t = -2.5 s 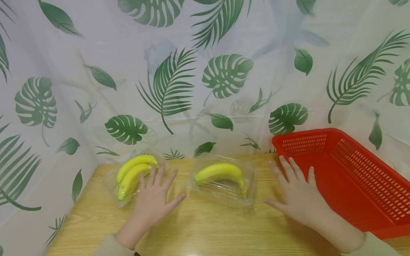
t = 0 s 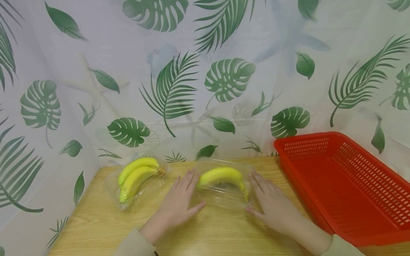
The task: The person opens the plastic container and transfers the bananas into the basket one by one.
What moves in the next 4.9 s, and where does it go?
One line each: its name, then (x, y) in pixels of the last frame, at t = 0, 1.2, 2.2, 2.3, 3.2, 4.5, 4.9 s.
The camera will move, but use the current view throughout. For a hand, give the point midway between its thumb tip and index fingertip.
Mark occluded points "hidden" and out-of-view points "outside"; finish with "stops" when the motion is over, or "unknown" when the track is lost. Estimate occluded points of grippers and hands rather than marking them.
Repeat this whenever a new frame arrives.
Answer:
clear plastic clamshell container with one banana: (223, 186) (220, 191) (223, 198) stops
left hand: (209, 182) (205, 201) (205, 211) (205, 211) (206, 207) (240, 204) (248, 206)
right hand: (250, 186) (248, 189) (252, 195) (252, 196) (253, 196) (262, 195) (265, 197)

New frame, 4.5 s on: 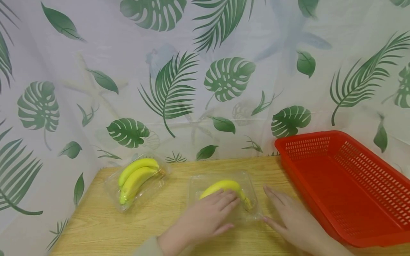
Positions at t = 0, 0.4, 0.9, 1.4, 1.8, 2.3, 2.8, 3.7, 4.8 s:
left hand: (241, 205) (249, 206) (256, 207) (260, 207) (261, 208) (260, 207) (259, 206) (258, 202) (259, 202)
right hand: (263, 196) (266, 197) (268, 199) (269, 202) (269, 204) (267, 205) (267, 206) (266, 209) (264, 210)

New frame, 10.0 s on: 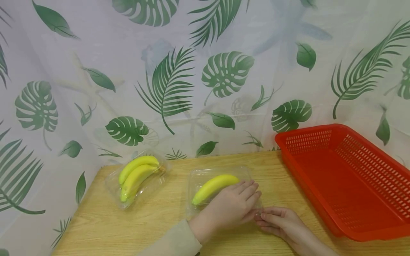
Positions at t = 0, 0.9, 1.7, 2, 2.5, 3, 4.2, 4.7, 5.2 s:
left hand: (262, 195) (258, 192) (242, 192) (237, 192) (230, 191) (221, 192) (202, 194) (201, 200) (199, 203)
right hand: (260, 206) (257, 213) (248, 221) (243, 221) (239, 222) (234, 222) (216, 221) (211, 217) (208, 215)

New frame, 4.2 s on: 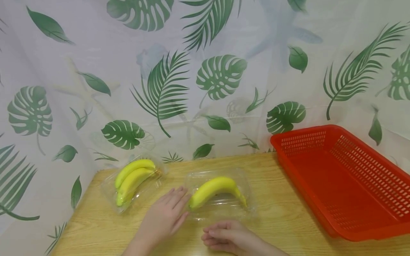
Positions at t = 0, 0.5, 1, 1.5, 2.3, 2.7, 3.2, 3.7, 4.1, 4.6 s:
left hand: (198, 196) (197, 202) stops
right hand: (212, 223) (207, 219) (204, 217) (203, 215) (199, 214) stops

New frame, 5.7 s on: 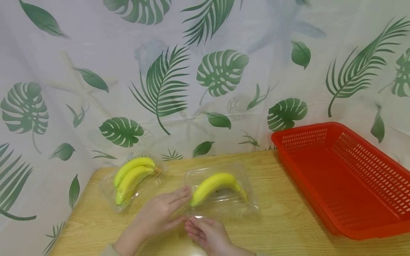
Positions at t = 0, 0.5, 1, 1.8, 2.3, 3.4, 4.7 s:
left hand: (197, 200) (198, 200) (198, 200) (199, 199) (200, 201) (195, 191) (193, 170)

